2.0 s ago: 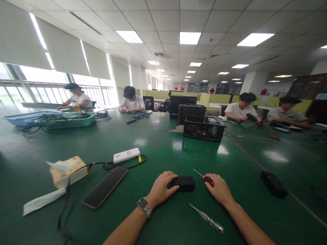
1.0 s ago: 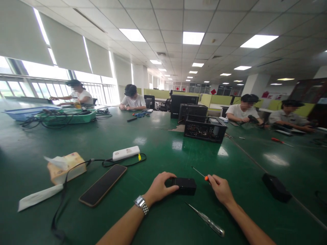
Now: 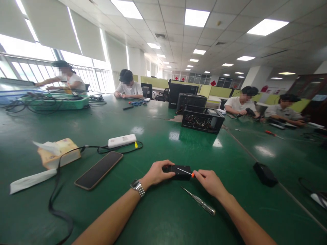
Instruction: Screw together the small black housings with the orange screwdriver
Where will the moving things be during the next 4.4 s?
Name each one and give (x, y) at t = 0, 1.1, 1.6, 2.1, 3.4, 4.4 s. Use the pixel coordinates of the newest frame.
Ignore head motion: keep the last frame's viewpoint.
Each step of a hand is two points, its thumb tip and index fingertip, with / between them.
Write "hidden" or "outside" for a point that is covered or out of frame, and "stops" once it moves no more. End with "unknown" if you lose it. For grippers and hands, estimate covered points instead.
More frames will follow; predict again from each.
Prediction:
orange-handled screwdriver: (193, 175) (197, 164) (207, 164) (204, 166) (204, 167) (199, 162)
right hand: (195, 173)/(201, 184) (209, 166)/(210, 163) (219, 165)/(220, 164) (216, 169)/(217, 165) (216, 171)/(217, 166) (208, 162)/(208, 158)

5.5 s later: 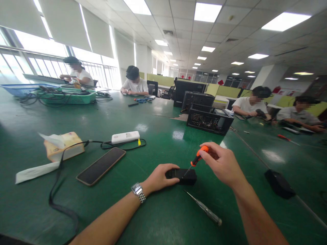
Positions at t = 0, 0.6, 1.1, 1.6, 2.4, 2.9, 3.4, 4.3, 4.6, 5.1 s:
orange-handled screwdriver: (195, 161) (193, 164) (195, 166) (193, 166) (190, 167) (192, 168) (196, 169) (200, 169) stops
small black housing: (183, 176) (184, 176) (183, 177) (183, 176) (182, 177) (183, 177) (183, 177) (178, 171) (174, 167) (174, 167)
clear-handled tester screwdriver: (205, 208) (205, 208) (205, 208) (205, 208) (205, 208) (205, 208) (205, 208) (205, 208) (204, 204) (200, 184)
left hand: (178, 181)/(180, 170) (179, 181)/(180, 170) (179, 181)/(180, 170) (179, 181)/(180, 170) (178, 181)/(180, 170) (179, 181)/(180, 170) (178, 181)/(180, 170) (174, 174)/(174, 165) (171, 169)/(170, 162) (171, 169)/(170, 163)
right hand: (202, 151)/(200, 149) (196, 157)/(199, 159) (195, 155)/(213, 166) (197, 160)/(194, 160) (192, 156)/(187, 155) (192, 156)/(192, 155) (201, 163)/(192, 156) (201, 180)/(203, 183) (201, 201)/(204, 203) (198, 185)/(195, 184)

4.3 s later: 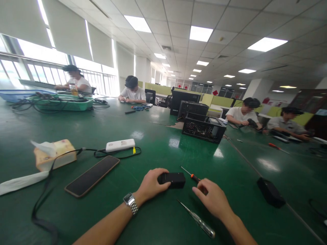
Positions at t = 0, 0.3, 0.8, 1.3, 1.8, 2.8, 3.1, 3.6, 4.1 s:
small black housing: (173, 180) (169, 176) (168, 176) (169, 177) (172, 181) (173, 181) (175, 185) (187, 177) (244, 179)
clear-handled tester screwdriver: (198, 220) (197, 215) (193, 193) (197, 189) (197, 192) (193, 205) (186, 204) stops
right hand: (195, 189)/(197, 193) (195, 212)/(198, 214) (192, 195)/(189, 194) (196, 189)/(192, 187) (192, 190)/(189, 189) (191, 205)/(190, 208) (187, 194)/(186, 194) (195, 182)/(191, 171) (242, 177)/(250, 179)

